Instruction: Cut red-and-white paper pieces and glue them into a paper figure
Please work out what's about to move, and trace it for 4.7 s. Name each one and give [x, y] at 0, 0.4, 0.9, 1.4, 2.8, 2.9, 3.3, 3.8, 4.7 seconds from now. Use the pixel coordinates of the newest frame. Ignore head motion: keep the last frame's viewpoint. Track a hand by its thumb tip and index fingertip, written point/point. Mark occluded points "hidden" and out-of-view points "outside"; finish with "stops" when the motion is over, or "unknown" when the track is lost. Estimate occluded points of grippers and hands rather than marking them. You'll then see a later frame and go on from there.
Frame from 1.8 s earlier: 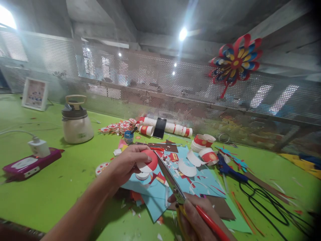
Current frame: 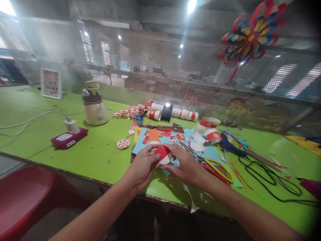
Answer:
red-and-yellow handled scissors: [202, 161] [202, 161] [202, 161] [202, 161] [202, 161] [202, 161] [205, 161] [210, 156] [210, 156]
red-and-white paper disc: [163, 155] [173, 148] [179, 145] [179, 145] [165, 143] [167, 145] [170, 150] [169, 151] [167, 140]
long white paper offcut: [192, 204] [192, 204] [192, 204] [192, 204] [265, 233] hidden hidden hidden hidden
left hand: [166, 155]/[163, 146] [167, 143]/[171, 144] [182, 144]/[180, 150] [181, 144]/[177, 147] [166, 137]/[167, 138] [168, 142]/[167, 141] [172, 151]/[170, 148] [172, 150]/[172, 149] [167, 142]/[166, 137]
right hand: [163, 165]/[162, 146] [170, 159]/[172, 141] [179, 149]/[178, 138] [181, 144]/[181, 142] [267, 238]/outside unknown

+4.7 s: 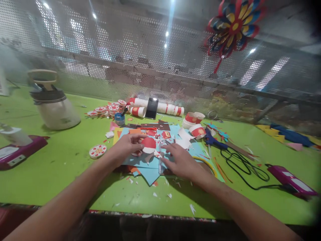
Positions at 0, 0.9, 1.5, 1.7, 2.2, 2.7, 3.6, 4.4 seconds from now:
red-and-yellow handled scissors: [197, 161] [197, 161] [197, 161] [197, 161] [197, 161] [197, 161] [197, 161] [185, 159]
red-and-white paper disc: [148, 145] [149, 152] [147, 150] [148, 152] [152, 159] stops
small red paper piece: hidden hidden hidden hidden hidden [157, 133] [148, 139] [149, 138]
translucent glue stick: [160, 165] hidden hidden hidden [171, 161] stops
left hand: [148, 146]/[149, 139] [150, 150]/[150, 145] [146, 150]/[149, 142] [147, 152]/[150, 145] [148, 158]/[152, 152] [142, 150]/[147, 148] [148, 137]/[150, 146] [147, 137]/[147, 142]
right hand: [163, 157]/[161, 148] [160, 155]/[157, 152] [160, 153]/[159, 156] [161, 149]/[160, 151] [162, 146]/[162, 146] [154, 135]/[154, 131] [154, 142]/[149, 137] [209, 178]/[191, 161]

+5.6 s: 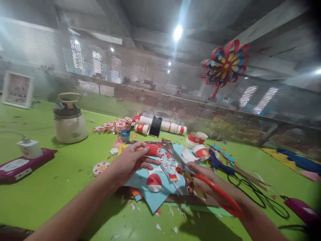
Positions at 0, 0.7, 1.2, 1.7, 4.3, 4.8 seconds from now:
red-and-yellow handled scissors: hidden [188, 180] [185, 179] hidden [184, 182] [189, 191]
small red paper piece: [152, 151] [161, 159] [159, 156] [158, 156] [151, 156] [149, 162]
left hand: [154, 149]/[149, 151] [161, 155]/[158, 163] [160, 156]/[161, 161] [162, 157]/[161, 161] [154, 152]/[152, 160] [152, 157]/[151, 163]

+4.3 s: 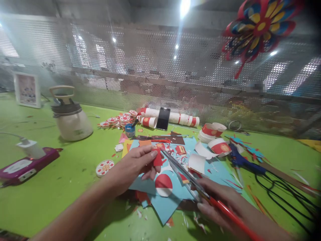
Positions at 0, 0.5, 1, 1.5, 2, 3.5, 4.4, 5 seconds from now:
red-and-yellow handled scissors: [202, 191] [209, 204] [207, 204] [208, 206] [208, 203] [201, 198] [197, 186] [199, 192]
small red paper piece: [157, 157] [154, 165] [154, 166] [155, 172] [156, 169] [158, 165] [161, 154] [160, 161]
left hand: [161, 153]/[158, 163] [158, 159]/[157, 167] [157, 160]/[157, 167] [161, 164]/[160, 173] [161, 161]/[155, 170] [157, 149]/[166, 159] [165, 158]/[161, 162] [162, 159]/[156, 167]
right hand: [199, 205]/[191, 192] [209, 225]/[197, 206] [210, 229]/[197, 206] [209, 229]/[196, 209] [211, 223]/[198, 204] [201, 218]/[192, 200] [199, 205]/[191, 185] [198, 210]/[191, 189]

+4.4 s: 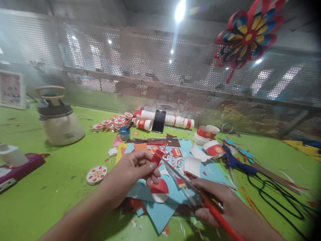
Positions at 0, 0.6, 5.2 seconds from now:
red-and-yellow handled scissors: [194, 190] [195, 196] [192, 198]
small red paper piece: [156, 158] [156, 166] [156, 163]
left hand: [161, 163]/[157, 166] [158, 163]/[152, 172] [160, 163]/[157, 169]
right hand: [195, 210]/[187, 189] [195, 216]/[187, 194] [187, 215]/[184, 202]

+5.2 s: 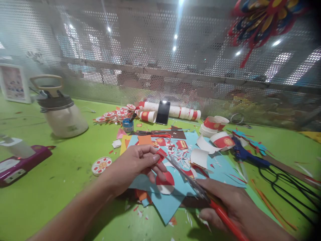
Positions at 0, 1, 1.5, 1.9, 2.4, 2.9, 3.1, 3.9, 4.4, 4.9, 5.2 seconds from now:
red-and-yellow handled scissors: [201, 191] [201, 192] [203, 189] [205, 186] [201, 191] [199, 191] [199, 191] [199, 192] [200, 197] [203, 184] [197, 187]
small red paper piece: [160, 156] [161, 156] [155, 155] [154, 147] [160, 155] [159, 155] [159, 155] [158, 156] [157, 161] [151, 145] [155, 150]
left hand: [165, 156]/[163, 162] [165, 157]/[160, 163] [160, 154]/[157, 160] [159, 148]/[154, 151] [164, 155]/[160, 160] [164, 156]/[159, 160] [164, 157]/[158, 160] [161, 159]/[157, 162] [161, 163]/[157, 165] [152, 144]/[152, 148] [159, 149]/[158, 151]
right hand: [195, 209]/[191, 196] [194, 210]/[197, 208] unknown

